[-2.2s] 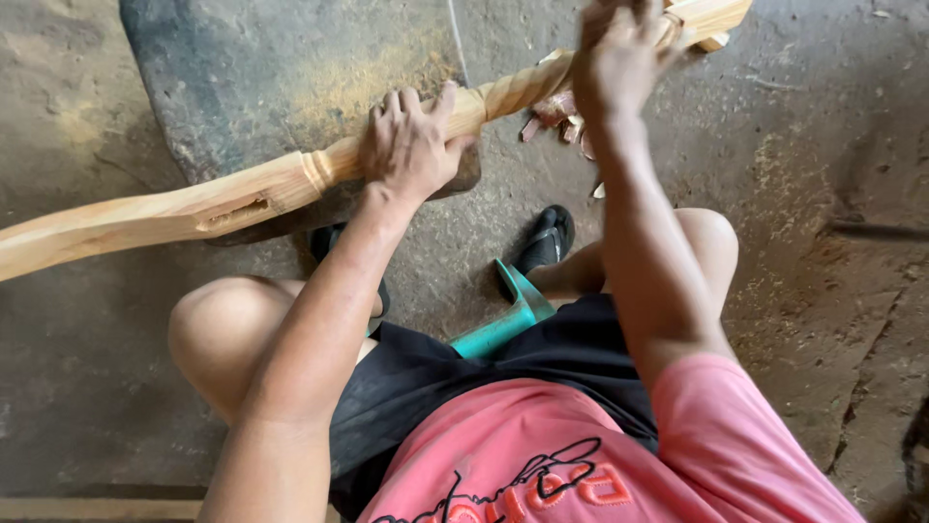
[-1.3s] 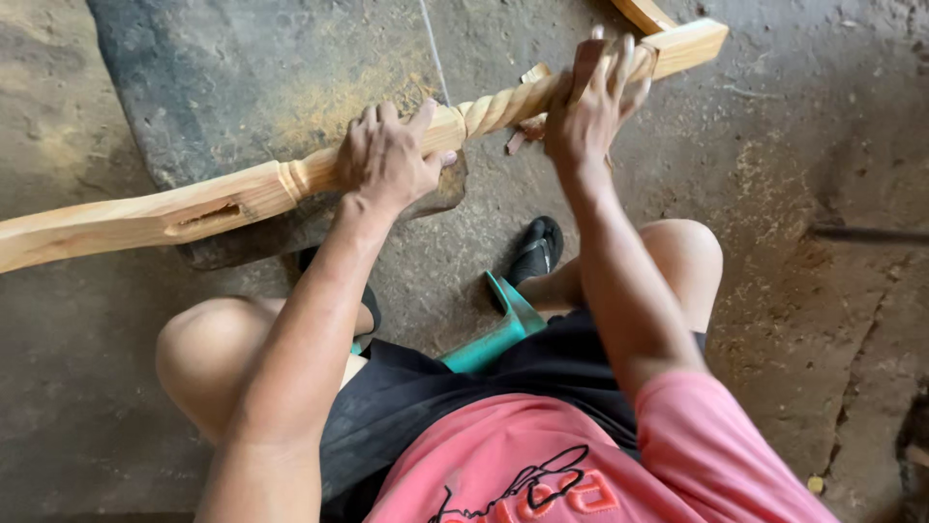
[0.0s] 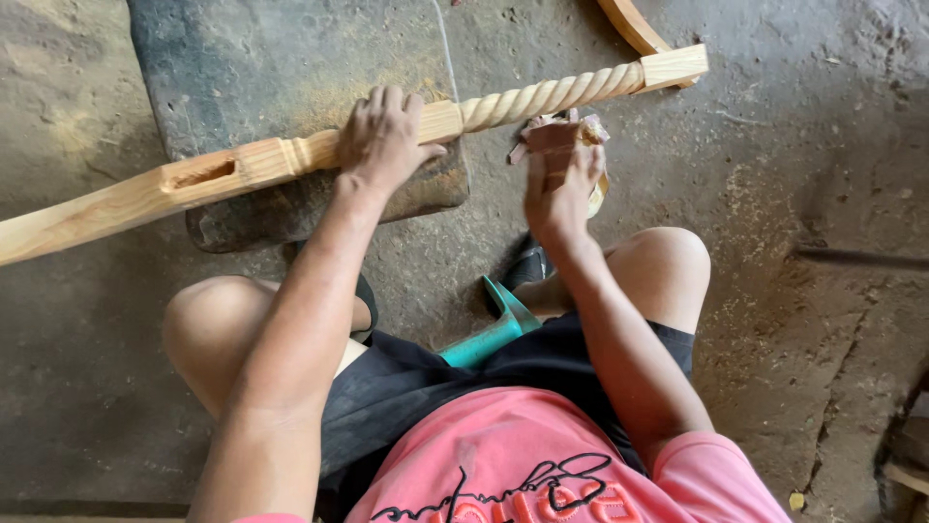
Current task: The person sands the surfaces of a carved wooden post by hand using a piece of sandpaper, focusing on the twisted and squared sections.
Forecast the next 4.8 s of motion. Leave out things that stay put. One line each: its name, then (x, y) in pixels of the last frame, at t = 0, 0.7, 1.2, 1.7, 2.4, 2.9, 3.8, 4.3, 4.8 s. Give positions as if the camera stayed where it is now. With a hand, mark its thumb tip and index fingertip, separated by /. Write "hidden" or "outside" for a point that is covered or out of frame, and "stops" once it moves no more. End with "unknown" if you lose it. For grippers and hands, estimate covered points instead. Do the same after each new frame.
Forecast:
carved wooden post: (395, 135) (333, 136) (337, 145) (326, 177) (326, 177) (326, 177) (289, 168) (298, 161) (303, 158)
piece of sandpaper: (556, 141) (568, 85) (489, 167) (470, 240) (475, 322) (477, 254) (459, 122) (467, 124) (458, 146)
left hand: (438, 154)/(410, 106) (412, 155)/(383, 112) (412, 161)/(383, 112) (477, 272)/(447, 254) (493, 359)/(506, 312) (477, 320)/(495, 225) (466, 123)/(464, 105) (484, 128)/(488, 106) (480, 148)/(475, 119)
right hand: (532, 160)/(534, 136) (557, 102)/(568, 79) (486, 176)/(496, 144) (481, 244)/(489, 226) (489, 299)/(466, 295) (495, 236)/(482, 242) (509, 139)/(511, 133) (521, 141)/(519, 134) (514, 136)/(513, 126)

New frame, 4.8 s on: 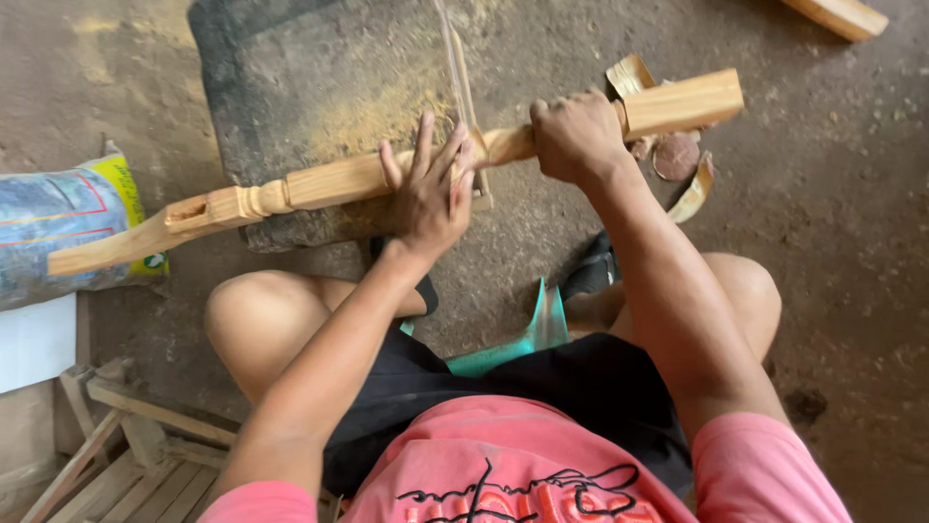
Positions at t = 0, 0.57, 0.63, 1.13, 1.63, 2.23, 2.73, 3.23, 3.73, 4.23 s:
carved wooden post: (341, 180) (338, 185) (336, 186) (349, 206) stops
piece of sandpaper: (462, 163) (352, 221) (383, 230) (482, 301) (492, 252) (520, 207) (526, 210) (538, 217) (554, 241) (557, 217)
left hand: (479, 163)/(485, 133) (362, 242)/(329, 199) (393, 257)/(348, 204) (442, 367)/(435, 313) (299, 494)/(265, 445) (477, 513)/(471, 408) (551, 410)/(538, 341) outside outside outside
right hand: (546, 143)/(547, 132) (535, 130)/(533, 93) (520, 152)/(516, 84) (487, 290)/(487, 269) (508, 233)/(514, 235) (549, 192)/(555, 192) (549, 193)/(553, 193) (567, 198)/(573, 185) (584, 230)/(586, 229) (594, 208)/(597, 205)

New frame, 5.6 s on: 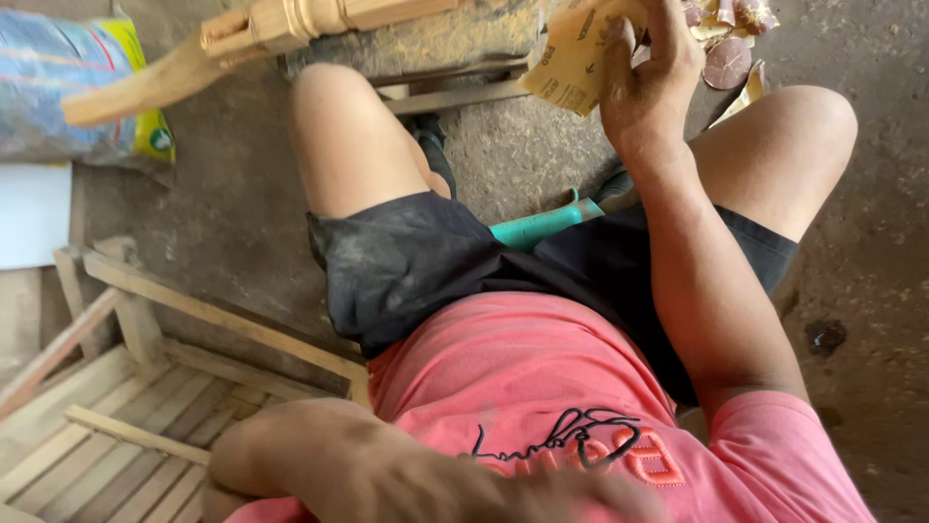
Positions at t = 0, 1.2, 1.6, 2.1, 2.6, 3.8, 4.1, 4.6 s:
carved wooden post: (399, 7) (399, 7) (399, 7) (352, 4) (383, 29) (385, 2) (381, 5) (387, 0)
piece of sandpaper: (578, 55) (543, 97) (536, 72) outside outside outside outside outside
left hand: (479, 377)/(426, 205) (522, 94)/(521, 79) (521, 46)/(531, 52) (537, 15)/outside (525, 20)/outside outside (525, 5)/outside (522, 5)/outside
right hand: (633, 25)/(634, 10) (573, 76)/(568, 58) (505, 155)/(542, 27) (590, 11)/outside outside outside outside outside

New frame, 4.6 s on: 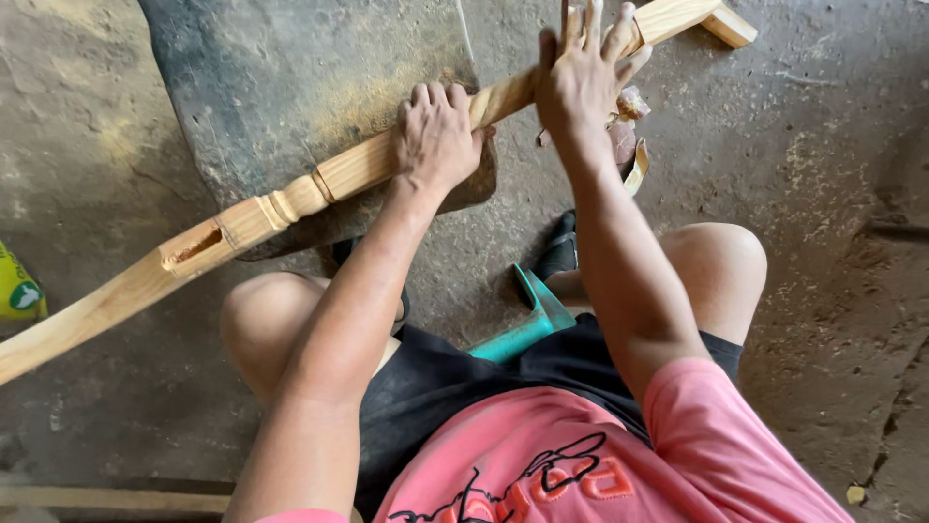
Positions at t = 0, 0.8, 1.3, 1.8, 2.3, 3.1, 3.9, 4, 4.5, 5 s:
piece of sandpaper: (572, 29) (547, 70) (570, 50) (583, 44) (555, 77) (591, 25) (571, 29) (539, 91) (586, 32) (633, 22)
right hand: (546, 58)/(575, 26) (550, 40)/(564, 19) (564, 50)/(574, 19) (569, 76)/(579, 55) (560, 92)/(565, 57) (586, 38)/(596, 33) (564, 48)/(585, 34) (557, 50)/(578, 24) (583, 51)/(586, 66) (626, 30)/(625, 18)

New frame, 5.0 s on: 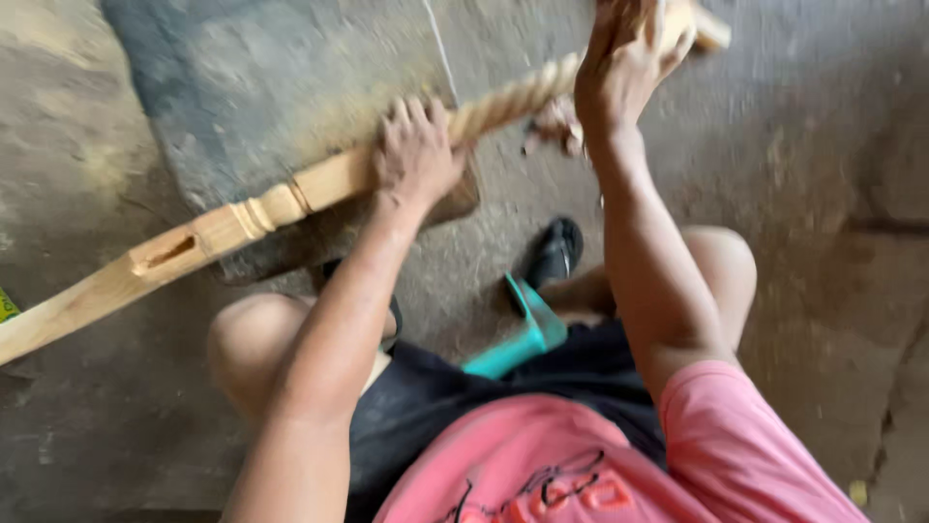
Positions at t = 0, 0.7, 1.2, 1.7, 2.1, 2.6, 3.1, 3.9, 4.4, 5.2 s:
carved wooden post: (347, 174) (348, 161) (343, 161) (335, 165) (327, 152) (335, 164) (352, 150) (344, 141) (340, 138) (327, 133)
piece of sandpaper: (615, 20) (571, 56) (574, 43) (558, 77) (572, 51) (571, 40) (546, 68) (575, 62) (583, 42) (556, 90)
left hand: (476, 149)/(442, 114) (473, 137)/(437, 110) (470, 132)/(432, 109) (470, 137)/(427, 111) (462, 138)/(423, 112) (465, 143)/(418, 117) (470, 132)/(432, 99) (483, 131)/(442, 99) (480, 130)/(439, 97) (474, 130)/(429, 99)
right hand: (608, 30)/(609, 17) (580, 52)/(586, 24) (563, 69)/(573, 34) (557, 84)/(580, 36) (556, 101)/(574, 45) (567, 72)/(582, 58) (553, 101)/(572, 65) (580, 63)/(583, 42) (592, 64)/(589, 53) (557, 103)/(563, 77)

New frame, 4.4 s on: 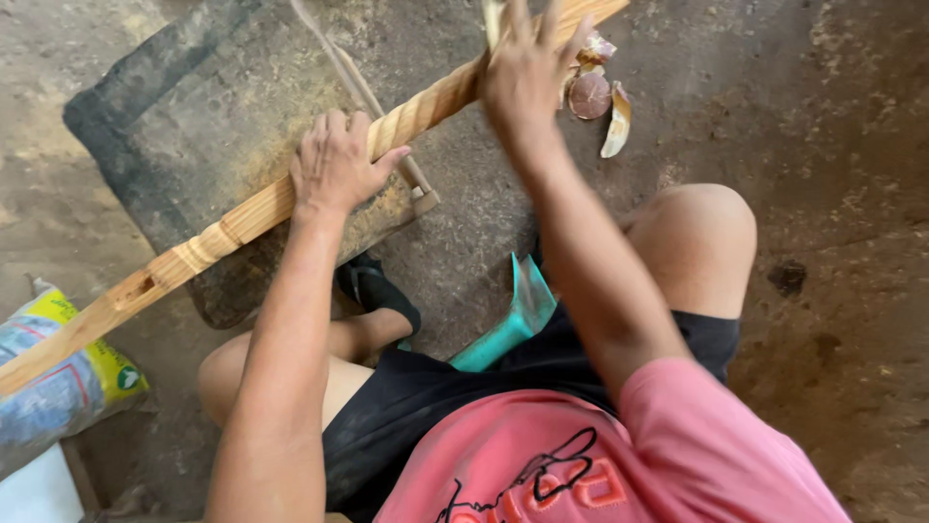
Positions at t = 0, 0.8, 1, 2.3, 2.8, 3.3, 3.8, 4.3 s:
piece of sandpaper: (495, 25) (475, 89) (501, 45) (500, 50) (463, 71) (486, 47) (448, 61) (424, 193)
left hand: (405, 156)/(358, 137) (402, 157)/(354, 140) (404, 161)/(355, 142) (407, 155)/(360, 141) (406, 153)/(357, 131) (406, 163)/(359, 143) (413, 156)/(365, 128) (403, 154)/(353, 118)
right hand: (511, 45)/(511, 32) (479, 103)/(480, 72) (507, 64)/(508, 50) (504, 58)/(506, 38) (477, 93)/(480, 57) (491, 62)/(495, 38) (457, 72)/(471, 57) (432, 227)/(426, 211)

